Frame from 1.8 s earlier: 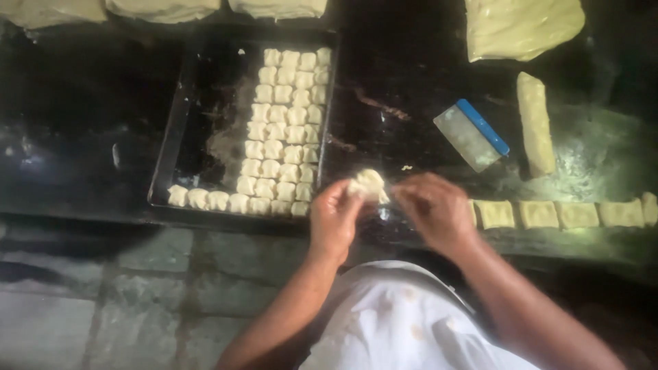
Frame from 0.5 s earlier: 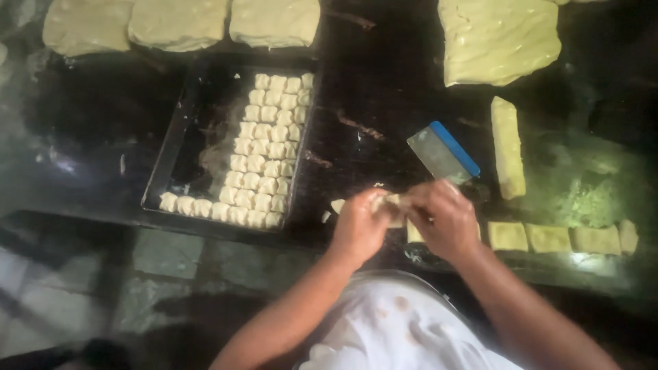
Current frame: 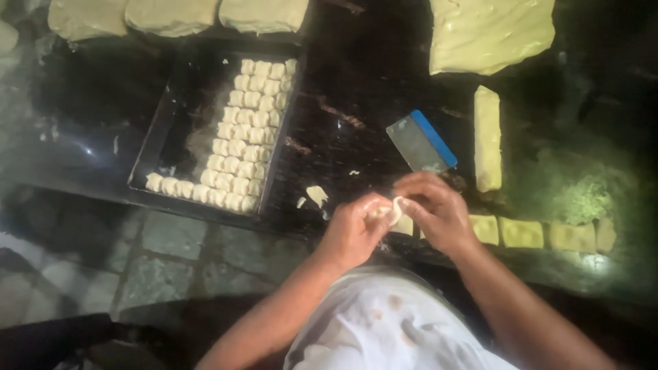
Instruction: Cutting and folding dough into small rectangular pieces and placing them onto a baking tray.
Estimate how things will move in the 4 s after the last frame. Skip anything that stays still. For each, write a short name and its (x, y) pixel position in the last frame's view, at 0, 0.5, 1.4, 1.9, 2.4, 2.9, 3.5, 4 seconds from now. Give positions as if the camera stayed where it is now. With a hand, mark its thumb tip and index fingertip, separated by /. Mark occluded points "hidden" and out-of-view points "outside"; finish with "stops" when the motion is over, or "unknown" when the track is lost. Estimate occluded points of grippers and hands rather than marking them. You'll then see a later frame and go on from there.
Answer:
pale dough piece: (392, 211) (386, 217) (302, 185) (338, 202) (272, 189) (178, 181) (181, 181) (178, 172)
pale dough piece: (404, 225) hidden hidden hidden hidden hidden hidden (392, 215)
left hand: (392, 211)/(389, 204) (376, 225)/(368, 226) (304, 196)/(318, 188) (333, 204)/(334, 198) (249, 194)/(239, 165) (144, 175)/(138, 163) (182, 181)/(192, 177) (274, 190)/(276, 169)
right hand: (400, 210)/(398, 196) (398, 224)/(414, 215) (314, 200)/(315, 182) (347, 208)/(336, 196) (285, 189)/(286, 175) (198, 174)/(189, 163) (362, 174)/(365, 168) (397, 223)/(399, 215)

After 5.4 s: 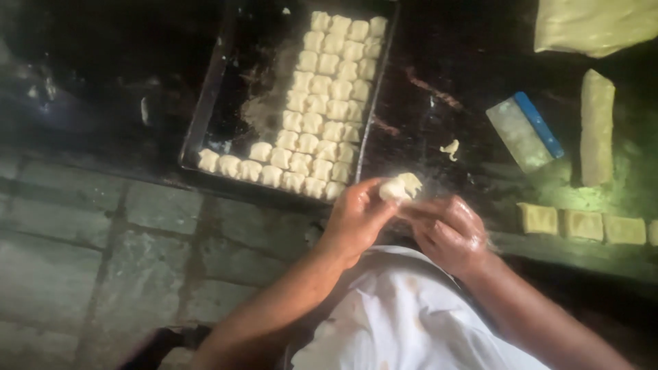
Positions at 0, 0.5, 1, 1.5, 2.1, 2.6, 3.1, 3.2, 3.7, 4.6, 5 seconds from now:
pale dough piece: (399, 188) (349, 178) (397, 177) (425, 199) (411, 191) (404, 149) (265, 129) (258, 134) (260, 142) (269, 134) (269, 134)
pale dough piece: (539, 219) (539, 219) (539, 219) (539, 219) (539, 219) (539, 219) (539, 219) (539, 219) (493, 208) (413, 189) (373, 181)
left hand: (395, 201)/(400, 187) (351, 170)/(358, 161) (392, 177)/(398, 163) (424, 188)/(427, 181) (399, 198)/(395, 156) (260, 168)/(256, 146) (225, 141)/(215, 124) (239, 138)/(232, 124) (249, 132)/(254, 130) (416, 192)/(420, 182) (373, 188)/(380, 172)
right hand: (410, 224)/(409, 216) (409, 202)/(412, 175) (409, 217)/(409, 213) (447, 228)/(459, 184) (423, 193)/(420, 178) (407, 156)/(410, 131) (286, 147)/(286, 131) (294, 157)/(289, 142) (470, 167)/(472, 164) (461, 186)/(467, 162) (428, 204)/(427, 199)

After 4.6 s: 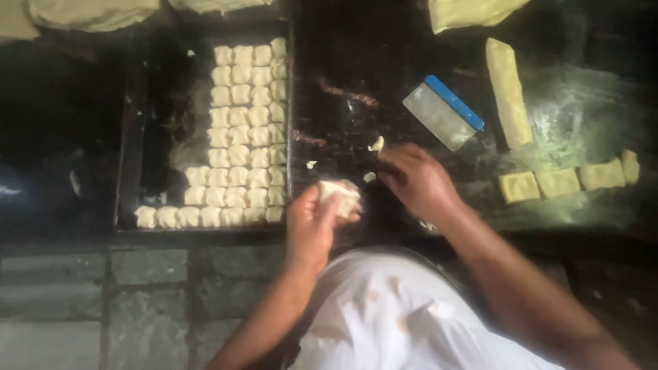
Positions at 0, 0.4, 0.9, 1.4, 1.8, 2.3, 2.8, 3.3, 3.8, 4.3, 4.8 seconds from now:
pale dough piece: (338, 196) (295, 199) (319, 201) (348, 208) (378, 207) (323, 202) (230, 179) (196, 160) (184, 153) stops
pale dough piece: (519, 187) (519, 187) (519, 187) (519, 187) (519, 187) (519, 187) (519, 187) (515, 187) (512, 186) (508, 185) (382, 197)
left hand: (338, 199)/(343, 188) (294, 207)/(298, 189) (310, 210)/(321, 204) (333, 210)/(333, 208) (372, 224)/(373, 197) (322, 215)/(330, 204) (193, 207)/(191, 190) (191, 163)/(195, 152) (186, 157)/(189, 146) (258, 148)/(258, 129) (377, 211)/(388, 200)
right hand: (384, 182)/(384, 158) (356, 207)/(356, 203) (319, 205)/(316, 190) (355, 204)/(356, 199) (383, 195)/(385, 186) (336, 208)/(329, 204) (236, 159)/(233, 161) (276, 153)/(270, 147) (433, 176)/(432, 167) (523, 182)/(527, 167) (390, 205)/(388, 183)

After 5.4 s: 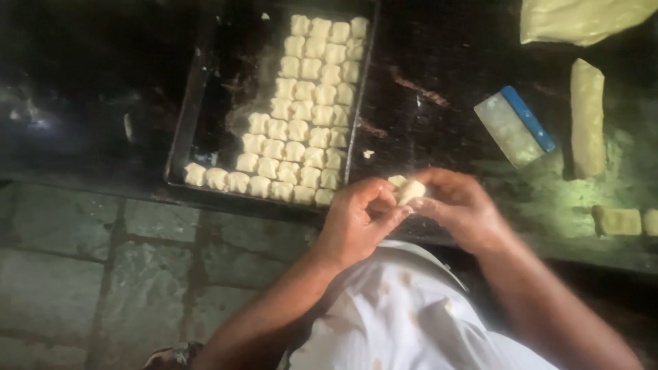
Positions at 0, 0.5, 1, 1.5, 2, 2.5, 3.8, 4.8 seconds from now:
pale dough piece: (409, 191) (400, 188) (341, 172) (331, 177) (330, 171) (294, 131) hidden (272, 108)
pale dough piece: (619, 221) (619, 221) (619, 221) (619, 221) (619, 221) hidden hidden (454, 209)
left hand: (407, 209)/(399, 202) (404, 201)/(411, 183) (344, 179)/(345, 162) (329, 182)/(331, 168) (321, 178)/(327, 170) (262, 162)/(257, 135) (255, 90)/(271, 79) (464, 198)/(480, 198)
right hand: (422, 200)/(415, 183) (405, 219)/(412, 199) (400, 199)/(396, 183) (375, 168)/(365, 160) (344, 193)/(336, 180) (295, 122)/(296, 119) outside (475, 243)/(494, 210)

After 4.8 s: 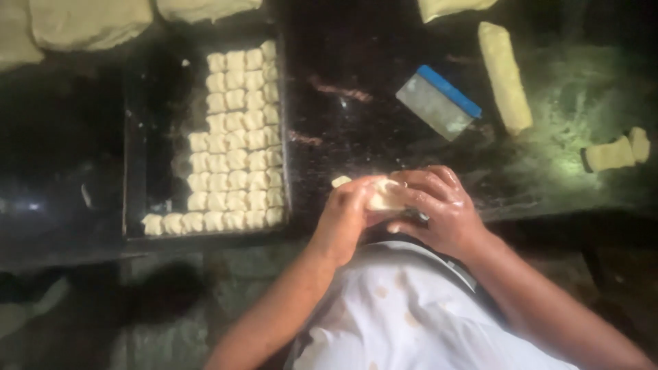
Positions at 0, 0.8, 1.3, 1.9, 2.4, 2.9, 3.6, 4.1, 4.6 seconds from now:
pale dough piece: (385, 195) (338, 192) (301, 179) (316, 173) (317, 192) (244, 199) (180, 127) stops
left hand: (373, 185)/(390, 181) (339, 206)/(344, 185) (309, 184)/(299, 164) (324, 178)/(318, 162) (320, 194)/(329, 189) (230, 213)/(221, 187) (161, 249)/(159, 240) (161, 246)/(158, 239) (156, 249)/(154, 242)
right hand: (391, 226)/(394, 191) (352, 203)/(347, 194) (348, 207)/(343, 186) (359, 217)/(349, 216) (342, 214)/(329, 204) (257, 183)/(250, 177) (183, 127)/(180, 112) (181, 131)/(190, 117) (194, 117)/(193, 104)

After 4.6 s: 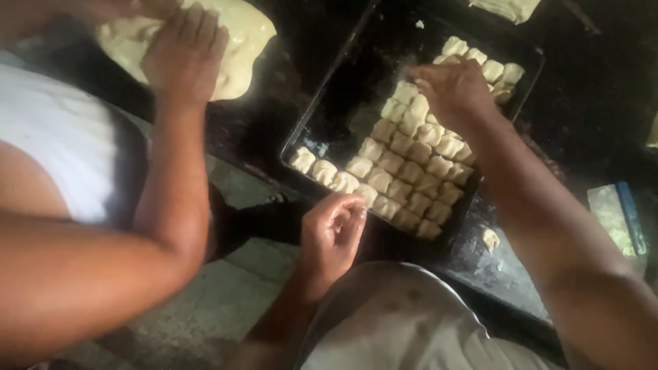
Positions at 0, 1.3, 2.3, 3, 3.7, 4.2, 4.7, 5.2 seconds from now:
pale dough piece: hidden outside (637, 317) (580, 277) (608, 302) (556, 275) (533, 215) (444, 56)
left hand: (364, 209)/(364, 201) (610, 335)/(616, 318) (617, 329)/(606, 305) (549, 278)/(535, 269) (592, 306)/(593, 293) (536, 276)/(535, 232) (441, 246)/(443, 219) (389, 231)/(389, 214)
right hand: (415, 87)/(415, 71) outside (608, 303)/(599, 285) (618, 268)/(599, 248) (579, 324)/(609, 320) (565, 286)/(564, 262) (532, 220)/(533, 203) (437, 78)/(450, 51)

